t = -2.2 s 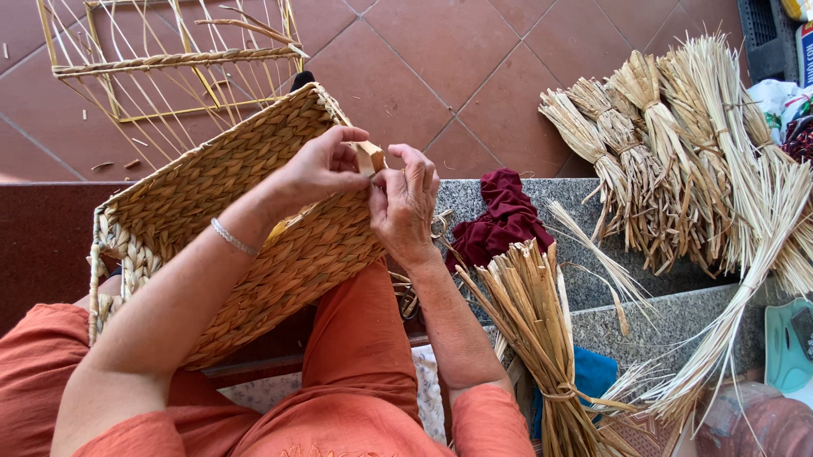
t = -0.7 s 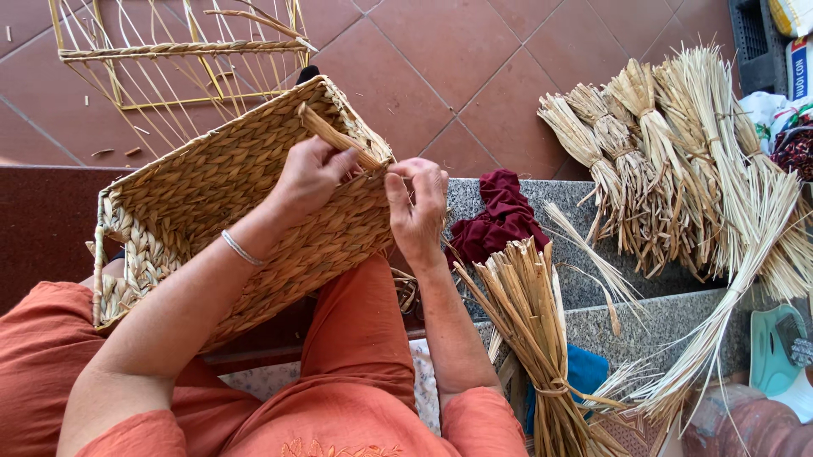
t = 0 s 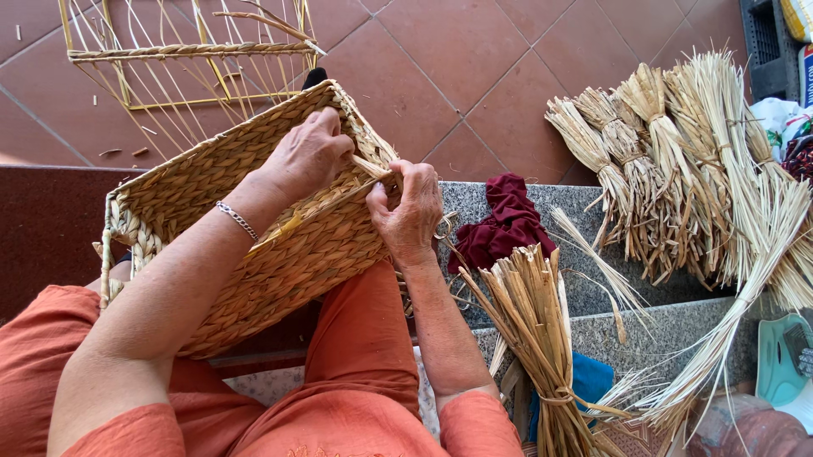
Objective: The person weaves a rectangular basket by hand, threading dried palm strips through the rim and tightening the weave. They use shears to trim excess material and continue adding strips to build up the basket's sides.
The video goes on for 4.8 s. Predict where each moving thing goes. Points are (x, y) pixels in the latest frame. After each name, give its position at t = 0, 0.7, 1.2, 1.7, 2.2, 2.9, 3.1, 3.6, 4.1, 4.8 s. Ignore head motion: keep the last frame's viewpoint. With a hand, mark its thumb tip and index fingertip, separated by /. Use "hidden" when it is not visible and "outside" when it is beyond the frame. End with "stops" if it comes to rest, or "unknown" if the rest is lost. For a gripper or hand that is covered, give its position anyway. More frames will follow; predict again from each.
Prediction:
wide dried palm strip: (366, 165) (369, 161) (369, 165) (371, 208) (367, 206) (373, 206) (362, 202) (351, 154) (365, 174) (365, 173)
left hand: (346, 156)/(355, 152) (376, 168)/(383, 160) (376, 177)/(385, 154) (370, 179)/(376, 171) (357, 191)/(371, 165) (365, 194)/(373, 172) (368, 193)/(373, 180) (363, 157)/(355, 114) (361, 170)/(368, 163) (374, 173)/(378, 163)
right hand: (381, 185)/(396, 162) (371, 192)/(402, 171) (369, 199)/(379, 190) (383, 239)/(388, 236) (376, 223)/(362, 236) (374, 227)/(372, 247) (364, 227)/(379, 247) (370, 193)/(398, 160) stops

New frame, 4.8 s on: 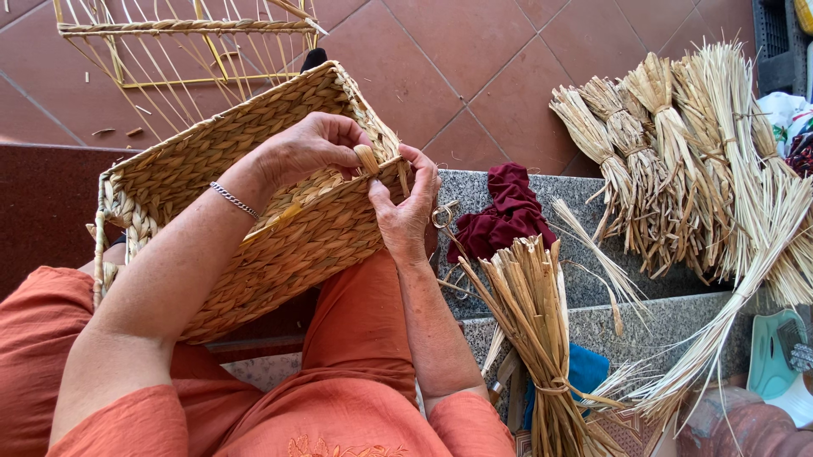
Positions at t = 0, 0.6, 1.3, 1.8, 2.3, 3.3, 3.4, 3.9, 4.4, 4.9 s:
wide dried palm strip: (366, 159) (369, 160) (371, 195) (372, 192) (365, 194) (357, 167) (352, 167) (362, 169) (365, 175) (362, 177)
left hand: (375, 159)/(379, 149) (373, 162)/(385, 149) (373, 175)/(373, 172) (371, 176)/(364, 174) (375, 178)/(374, 165) (361, 172)/(373, 165) (353, 179)/(367, 168) (360, 172)/(363, 162) (363, 184)/(364, 181) (364, 181)/(363, 174)
right hand: (375, 184)/(402, 149) (368, 183)/(380, 175) (373, 222)/(374, 214) (363, 200)/(379, 204) (358, 204)/(364, 210) (353, 185)/(393, 145) (353, 184)/(394, 144) (359, 190)/(394, 147) (358, 190)/(378, 181) (351, 192)/(365, 189)

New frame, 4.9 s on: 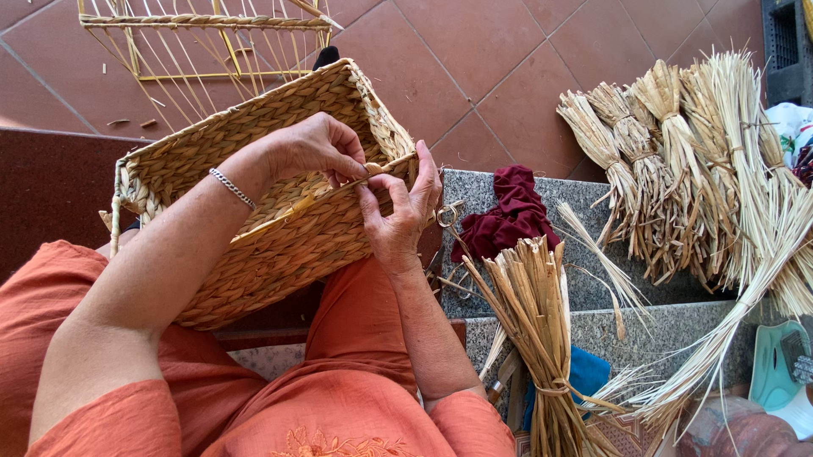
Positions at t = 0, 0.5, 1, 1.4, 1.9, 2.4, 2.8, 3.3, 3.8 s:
wide dried palm strip: (371, 170) (366, 187) (365, 190) stops
long thin dried palm strip: hidden hidden (411, 186) (410, 196) (504, 233) (412, 189) (384, 173) (378, 172) (377, 172)
left hand: (372, 175)/(371, 169) (372, 175)/(371, 169) (360, 180)/(357, 179) (365, 164)/(360, 159) (369, 163)/(373, 160) (368, 170)/(367, 168) (372, 172)/(375, 168) (371, 175)/(379, 165) (372, 169)/(385, 164)
right hand: (359, 186)/(373, 184) (365, 204)/(369, 198) (396, 196)/(417, 187) (407, 221)/(413, 208) (536, 256)/(521, 232) (415, 201)/(416, 188) (392, 206)/(385, 177) (383, 201)/(376, 171) (387, 186)/(388, 175)

